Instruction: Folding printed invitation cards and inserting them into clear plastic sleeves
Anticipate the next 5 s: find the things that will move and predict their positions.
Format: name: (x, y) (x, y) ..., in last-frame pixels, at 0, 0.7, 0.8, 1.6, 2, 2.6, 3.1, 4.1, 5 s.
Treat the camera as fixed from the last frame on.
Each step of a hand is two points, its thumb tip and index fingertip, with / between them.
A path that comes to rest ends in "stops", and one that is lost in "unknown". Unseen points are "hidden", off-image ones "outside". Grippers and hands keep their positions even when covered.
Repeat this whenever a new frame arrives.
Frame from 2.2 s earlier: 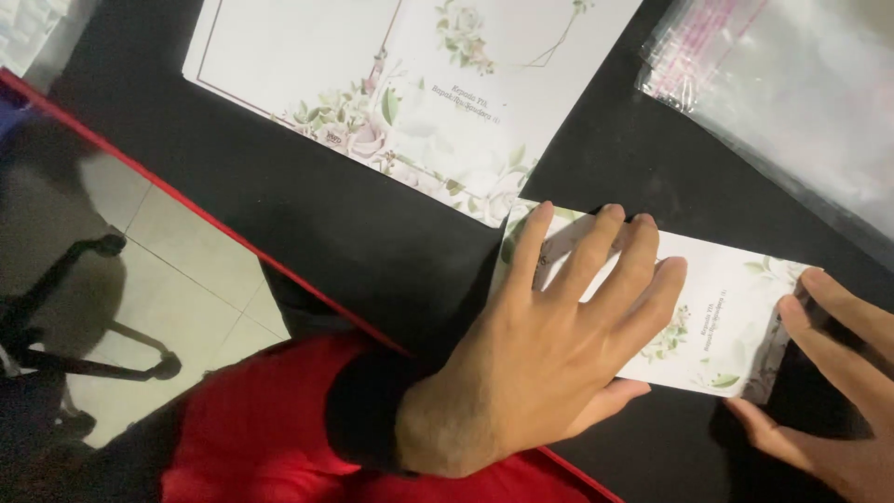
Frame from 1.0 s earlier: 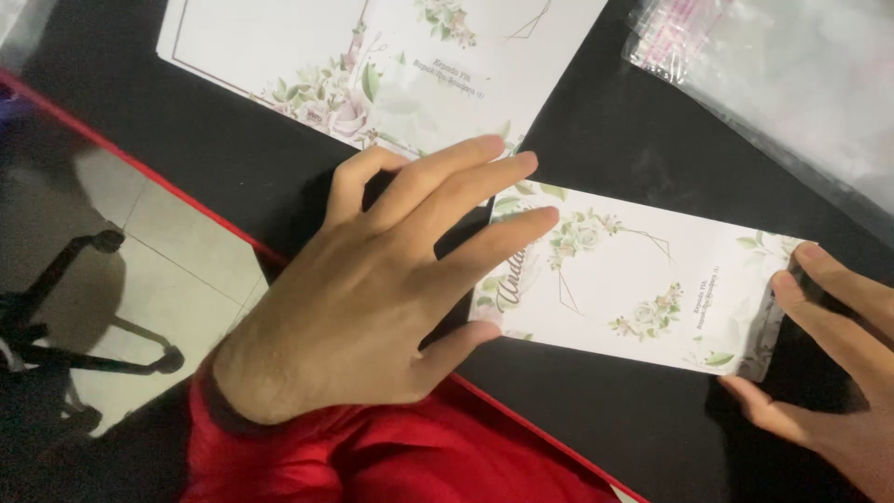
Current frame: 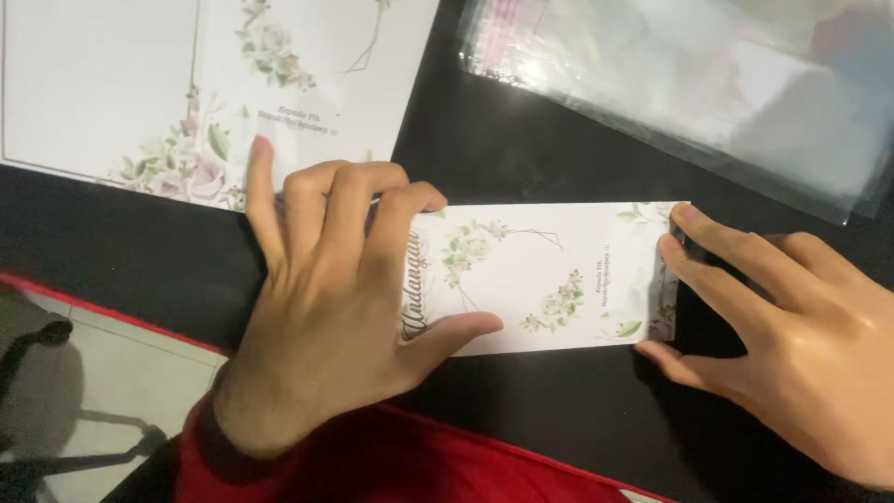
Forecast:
folded floral invitation card: (538, 277) (544, 282) (547, 283) (560, 290) (557, 291) (557, 297) (550, 298) (539, 293) (541, 287)
left hand: (509, 329)/(424, 209) (501, 329)/(447, 220) (504, 327)/(463, 219) (513, 309)/(489, 224) (502, 395)/(483, 229) (480, 375)/(479, 243) (469, 388)/(485, 296) (430, 392)/(480, 317) (467, 371)/(480, 316)
right hand: (640, 323)/(672, 247) (641, 319)/(671, 246) (643, 320)/(674, 249) (589, 403)/(676, 261) (567, 386)/(668, 267) (564, 362)/(668, 279) (548, 347)/(668, 288) (487, 360)/(662, 314) (679, 313)/(685, 239)

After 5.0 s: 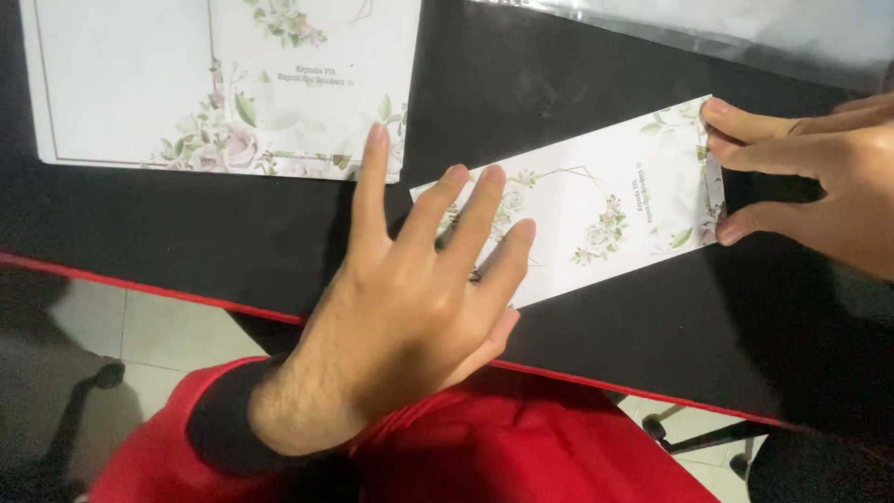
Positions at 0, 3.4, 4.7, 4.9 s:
folded floral invitation card: (576, 212) (662, 163) (289, 305) (243, 313)
clear plastic sleeve: hidden (595, 281) (603, 251) (592, 254)
left hand: (516, 295)/(522, 228) outside/(332, 231) (204, 358)/(154, 331) (160, 366)/(102, 342)
right hand: (723, 223)/(716, 146) (755, 203)/(751, 155) (550, 247)/(565, 253) (540, 291)/(521, 277)

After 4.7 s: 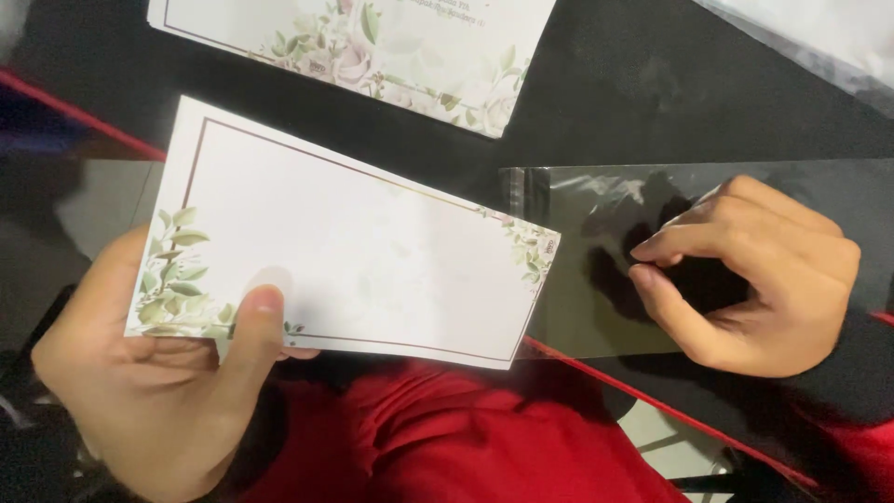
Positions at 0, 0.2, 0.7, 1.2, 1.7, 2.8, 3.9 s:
folded floral invitation card: (356, 245) (308, 242) (296, 243) (240, 254) (230, 248) (189, 233) outside
clear plastic sleeve: (691, 261) (681, 261) (675, 256) (674, 255) (671, 255) (700, 176) (729, 114)
left hand: (267, 277)/(218, 238) (217, 275)/(162, 237) (199, 280)/(147, 235) (141, 297)/(116, 247) (125, 297)/(22, 218) (15, 332)/outside (124, 8)/outside
right hand: (633, 247)/(648, 256) (611, 289)/(597, 270) (594, 339)/(550, 294) (598, 280)/(567, 254) (550, 244)/(539, 149) outside outside

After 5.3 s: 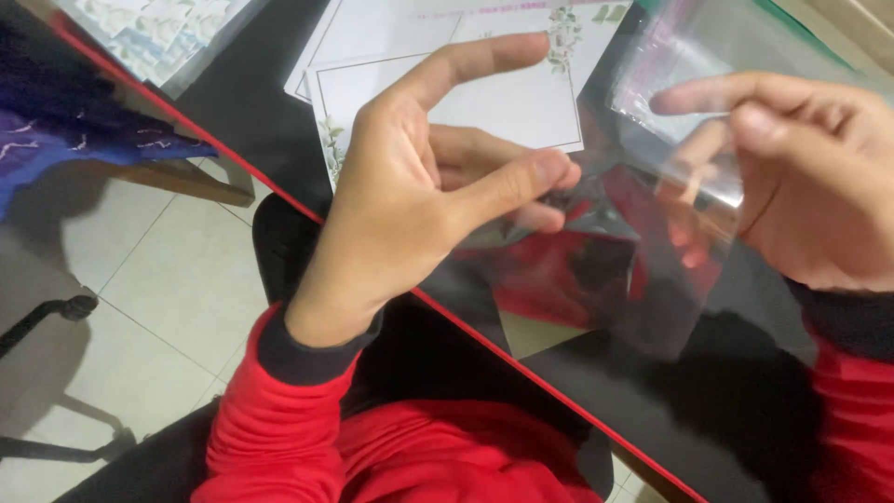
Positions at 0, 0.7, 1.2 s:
clear plastic sleeve: (601, 251) (277, 323) (354, 298)
left hand: (568, 165)/(550, 52) (272, 343)/(225, 186) (369, 239)/(351, 245)
right hand: (736, 121)/(656, 106) (527, 135)/(583, 73) (521, 133)/(585, 53)

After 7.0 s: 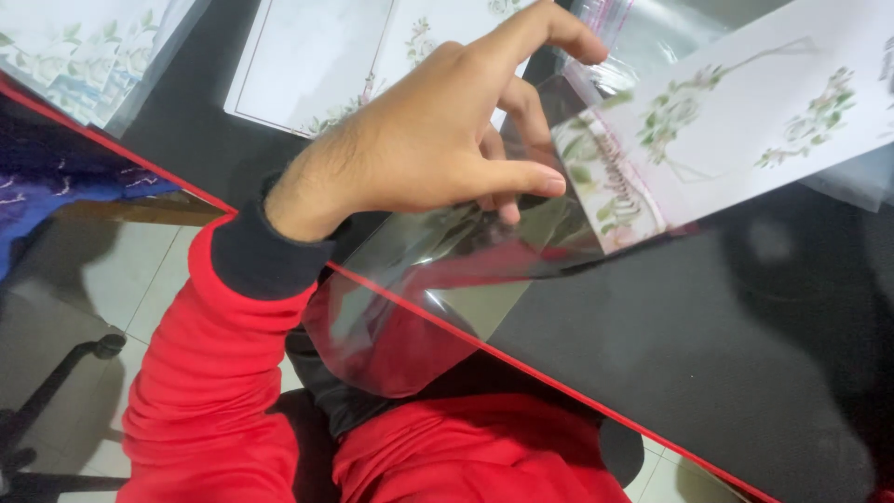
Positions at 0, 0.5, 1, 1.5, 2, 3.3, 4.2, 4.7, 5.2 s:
folded floral invitation card: hidden hidden (692, 221) (688, 266) (798, 67) (715, 67) (693, 96) (704, 98) (707, 90)
clear plastic sleeve: (475, 258) (486, 261) (461, 293) (448, 313) (465, 282) (509, 261) (510, 262) (480, 270) (482, 235)
left hand: (562, 192)/(586, 73) (577, 205)/(602, 103) (549, 256)/(601, 178) (549, 288)/(581, 227) (537, 222)/(526, 211) (576, 212)/(561, 191) (571, 229)/(575, 109) (570, 218)/(574, 107) (545, 190)/(541, 107)

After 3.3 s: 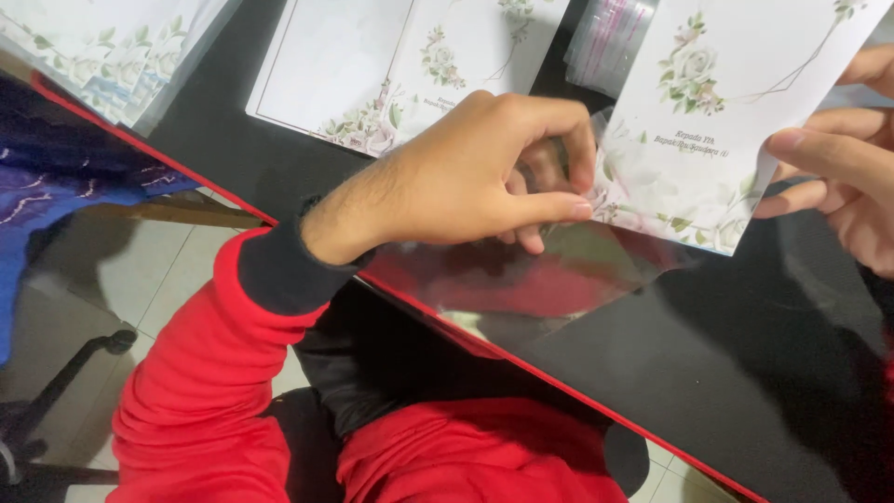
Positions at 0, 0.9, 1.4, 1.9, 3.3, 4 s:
folded floral invitation card: (726, 77) (704, 105) (715, 107) (718, 100) (493, 240) (471, 252)
clear plastic sleeve: (524, 258) (524, 261) (495, 268) (497, 234) (506, 237) (507, 227)
left hand: (589, 212)/(575, 192) (584, 230)/(590, 114) (583, 218)/(589, 111) (560, 191)/(557, 111) (602, 162)/(603, 96) (575, 148)/(568, 92)
right hand: (782, 139)/(798, 74) (811, 100)/(799, 136) (800, 115)/(761, 144) (868, 171)/(816, 101) (671, 215)/(635, 201) (661, 255)/(634, 204)

